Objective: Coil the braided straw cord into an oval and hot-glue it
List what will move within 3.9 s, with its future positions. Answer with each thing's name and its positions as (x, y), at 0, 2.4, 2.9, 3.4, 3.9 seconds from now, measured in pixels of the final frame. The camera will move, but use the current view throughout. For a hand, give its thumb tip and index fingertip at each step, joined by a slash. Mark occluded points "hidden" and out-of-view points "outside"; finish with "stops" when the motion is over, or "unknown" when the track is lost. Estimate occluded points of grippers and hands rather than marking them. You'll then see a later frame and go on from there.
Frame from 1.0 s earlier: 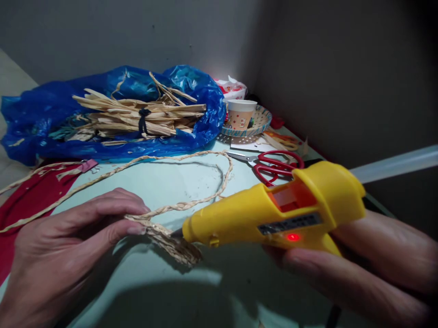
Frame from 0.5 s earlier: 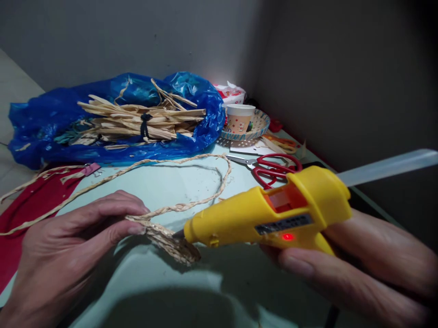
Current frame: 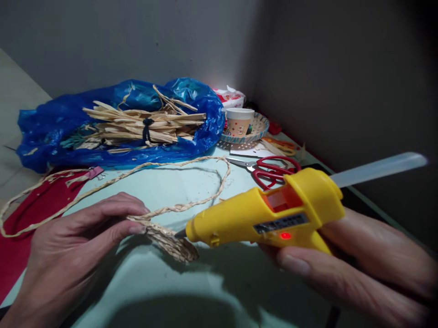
yellow hot glue gun: (277, 214) (276, 189) (234, 230) (242, 253) hidden
braided straw cord with oval coil: (170, 242) (152, 221) (144, 226) (163, 272) (157, 263)
left hand: (138, 218)/(135, 216) (129, 201)/(124, 196) (112, 209)/(119, 199) (136, 234)/(139, 233) (142, 231)/(141, 227)
right hand: (271, 250)/(270, 251) (279, 207)/(266, 242) (239, 226)/(255, 254) (181, 227)/(186, 241) (199, 232)/(187, 247)

